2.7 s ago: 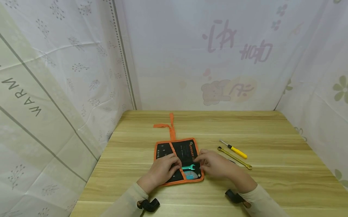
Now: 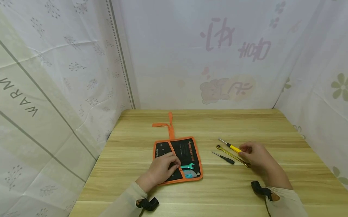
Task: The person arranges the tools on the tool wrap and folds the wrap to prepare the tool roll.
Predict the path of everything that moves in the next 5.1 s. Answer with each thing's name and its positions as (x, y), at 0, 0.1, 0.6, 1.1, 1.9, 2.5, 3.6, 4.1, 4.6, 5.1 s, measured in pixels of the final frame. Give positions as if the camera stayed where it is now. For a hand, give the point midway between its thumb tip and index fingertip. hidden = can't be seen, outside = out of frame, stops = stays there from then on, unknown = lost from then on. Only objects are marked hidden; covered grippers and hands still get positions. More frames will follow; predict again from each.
yellow-handled screwdriver: (233, 148) (233, 148) (233, 148) (233, 148) (231, 147) (224, 149) (208, 154) (201, 157) (196, 158) (193, 159)
right hand: (235, 153) (236, 153) (236, 153) (236, 154) (233, 152) (226, 152) (212, 154) (205, 156) (200, 157) (196, 158)

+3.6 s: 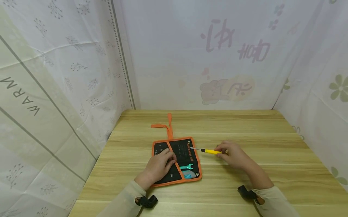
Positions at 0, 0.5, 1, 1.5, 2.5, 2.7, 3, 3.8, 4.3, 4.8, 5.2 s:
yellow-handled screwdriver: (208, 151) (201, 154) (197, 155) (193, 156) (185, 158) (185, 159) (184, 159) stops
right hand: (212, 154) (204, 156) (200, 157) (196, 158) (187, 159) (186, 159) (185, 159) (190, 158) (188, 159) (186, 160) (184, 161)

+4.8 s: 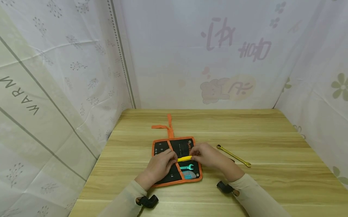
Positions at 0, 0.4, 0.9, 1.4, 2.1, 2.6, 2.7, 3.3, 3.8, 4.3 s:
left hand: (173, 162) (172, 162) (172, 162) (173, 162) (173, 163) (169, 159) (168, 158) (165, 158) (167, 160) (169, 159)
right hand: (186, 159) (184, 160) (184, 161) (185, 160) (193, 157) (203, 154) (205, 153) (220, 150) (231, 156) (236, 158)

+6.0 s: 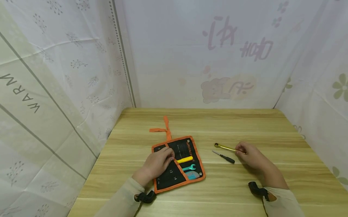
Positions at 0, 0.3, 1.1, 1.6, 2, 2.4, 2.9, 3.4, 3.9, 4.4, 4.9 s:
gold combination wrench: (231, 149) (230, 147) (222, 145) (214, 145) (206, 146) (198, 145) (193, 145) (190, 148) (188, 150) (188, 153) (186, 155)
right hand: (232, 153) (231, 150) (224, 149) (216, 148) (209, 149) (201, 147) (196, 148) (192, 150) (190, 153) (188, 155) (187, 156)

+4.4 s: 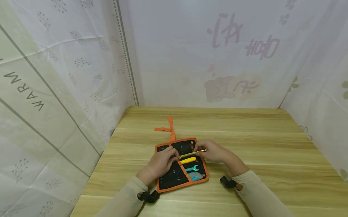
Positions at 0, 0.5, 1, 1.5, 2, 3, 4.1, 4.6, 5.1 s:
gold combination wrench: (191, 154) (189, 156) (191, 155) (192, 155) (191, 155) (186, 156) stops
right hand: (191, 155) (190, 156) (195, 156) (197, 155) (200, 155) (192, 155) (187, 156) (188, 156) (196, 152)

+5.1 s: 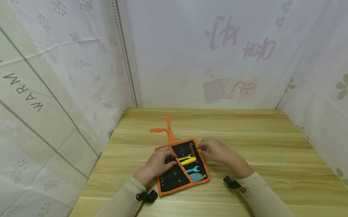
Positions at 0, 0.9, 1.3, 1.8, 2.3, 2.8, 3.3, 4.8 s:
small black screwdriver: (229, 159) (229, 159) (229, 159) (227, 157) (227, 159) (226, 158) (225, 155) (211, 152)
right hand: (195, 152) (217, 152) (225, 157) (230, 162) (229, 162) (229, 162) (227, 158) (213, 154)

